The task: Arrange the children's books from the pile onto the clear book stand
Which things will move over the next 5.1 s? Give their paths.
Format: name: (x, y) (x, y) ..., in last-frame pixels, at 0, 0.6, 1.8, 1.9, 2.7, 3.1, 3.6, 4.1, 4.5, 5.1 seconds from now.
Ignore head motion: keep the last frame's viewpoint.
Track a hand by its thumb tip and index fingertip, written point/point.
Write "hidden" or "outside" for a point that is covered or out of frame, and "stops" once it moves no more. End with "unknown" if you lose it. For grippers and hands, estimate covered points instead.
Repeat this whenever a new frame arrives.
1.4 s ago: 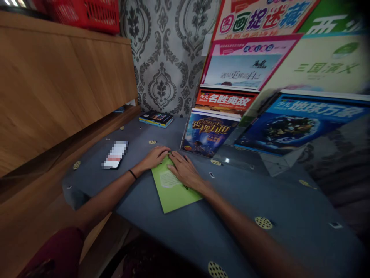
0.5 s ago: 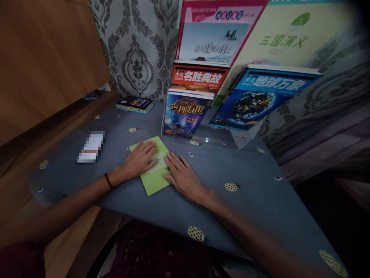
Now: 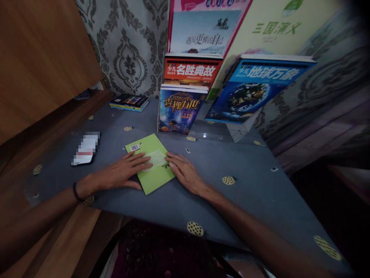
children's book with a girl on the cover and a green back: (150, 162) (151, 161) (154, 171) (154, 172) (152, 172) (153, 173) (155, 170) (153, 176) (154, 177) (160, 174)
left hand: (141, 187)/(153, 167) (135, 166)/(153, 165) (154, 149)/(150, 154) (151, 153)/(151, 152) (148, 158)/(151, 153) (145, 159)/(147, 155) (147, 151)/(150, 151) (146, 152)/(149, 151) (146, 152)/(149, 151) (139, 155)/(141, 151)
right hand: (170, 164)/(162, 159) (167, 169)/(162, 159) (176, 160)/(180, 162) (182, 158)/(183, 158) (166, 164)/(169, 150) (164, 183)/(164, 160) (126, 215)/(124, 191) (160, 175)/(158, 158) (174, 170)/(176, 158) (156, 157)/(151, 151)

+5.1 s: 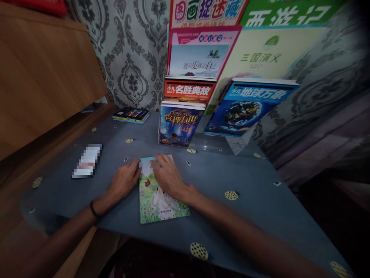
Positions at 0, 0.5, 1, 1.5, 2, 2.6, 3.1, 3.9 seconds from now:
left hand: (138, 168)/(141, 164) (139, 170)/(140, 166) (142, 169)/(141, 168) (168, 174)/(173, 168) (174, 207)/(185, 204) (148, 161)/(151, 153) stops
right hand: (156, 170)/(151, 163) (149, 171)/(146, 162) (173, 163)/(170, 159) (177, 162)/(168, 157) (177, 163)/(168, 158) (142, 185)/(139, 182) (140, 237)/(135, 210) (164, 196)/(160, 175)

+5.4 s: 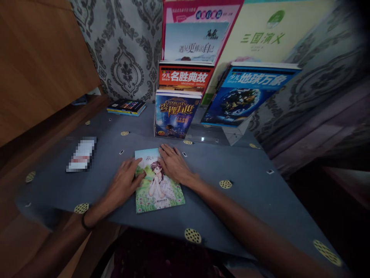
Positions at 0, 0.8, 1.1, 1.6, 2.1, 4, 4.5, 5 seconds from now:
children's book with a girl on the cover and a green back: (157, 179) (153, 173) (152, 176) (146, 160) (154, 174) (158, 161) (164, 155) (170, 154)
left hand: (143, 172)/(143, 160) (144, 160)/(144, 156) (145, 155)/(146, 154) (148, 137)/(149, 138) (151, 189)/(165, 185) (149, 160)/(150, 165) (153, 139)/(151, 138) (158, 140)/(152, 142)
right hand: (159, 159)/(158, 149) (162, 151)/(159, 146) (164, 150)/(161, 147) (171, 146)/(167, 144) (177, 160)/(175, 164) (170, 175)/(169, 172) (175, 172)/(170, 169) (185, 168)/(177, 166)

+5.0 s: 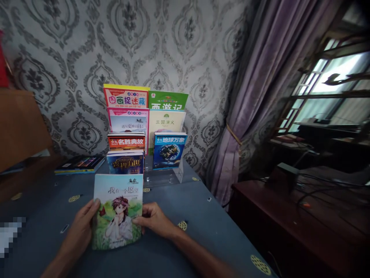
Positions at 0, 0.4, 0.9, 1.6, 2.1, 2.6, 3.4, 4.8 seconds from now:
children's book with a girl on the cover and a green back: (119, 211) (115, 210) (124, 206) (169, 162) (169, 139) (171, 143) (173, 141) (172, 145)
left hand: (105, 200)/(100, 203) (100, 202)/(99, 207) (105, 199)/(113, 193) (155, 165)/(157, 165) (155, 141)/(157, 139) (157, 142)/(158, 144) (160, 137)/(161, 140) (158, 139)/(163, 124)
right hand: (132, 223)/(129, 223) (126, 228)/(124, 224) (135, 223)/(134, 222) (174, 173)/(172, 171) (176, 149)/(175, 146) (177, 152)/(178, 152) (180, 152)/(180, 151) (181, 154)/(181, 152)

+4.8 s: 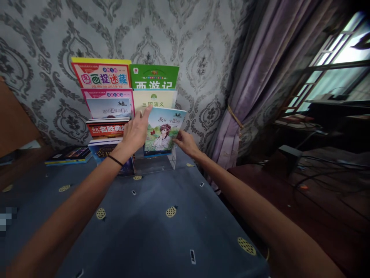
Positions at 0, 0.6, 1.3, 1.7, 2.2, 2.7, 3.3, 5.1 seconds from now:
children's book with a girl on the cover and a green back: (162, 130) (159, 135) stops
left hand: (144, 124)/(149, 106) (139, 127)/(148, 118) (138, 128)/(146, 121) (143, 138)/(142, 122) (143, 141)/(145, 137) (145, 140)/(141, 124) (144, 141)/(140, 123) (148, 151)/(143, 136)
right hand: (174, 140)/(174, 138) (174, 140)/(173, 140) (173, 142)/(172, 142) (175, 140)/(172, 137) (174, 140)/(169, 139) (171, 129)/(169, 123) (172, 128)/(170, 124) (171, 131)/(169, 131)

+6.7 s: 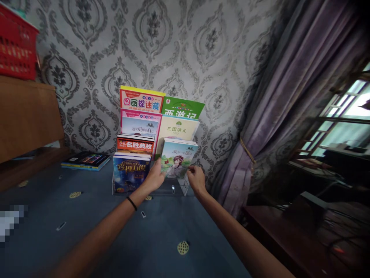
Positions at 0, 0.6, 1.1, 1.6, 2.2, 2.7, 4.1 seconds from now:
left hand: (165, 173)/(164, 157) (169, 166)/(164, 149) (166, 164)/(163, 145) (163, 154)/(167, 140) (162, 153)/(168, 142) (163, 154)/(166, 140) (166, 167)/(162, 150)
right hand: (188, 171)/(186, 168) (189, 154)/(188, 148) (187, 159)/(185, 155) stops

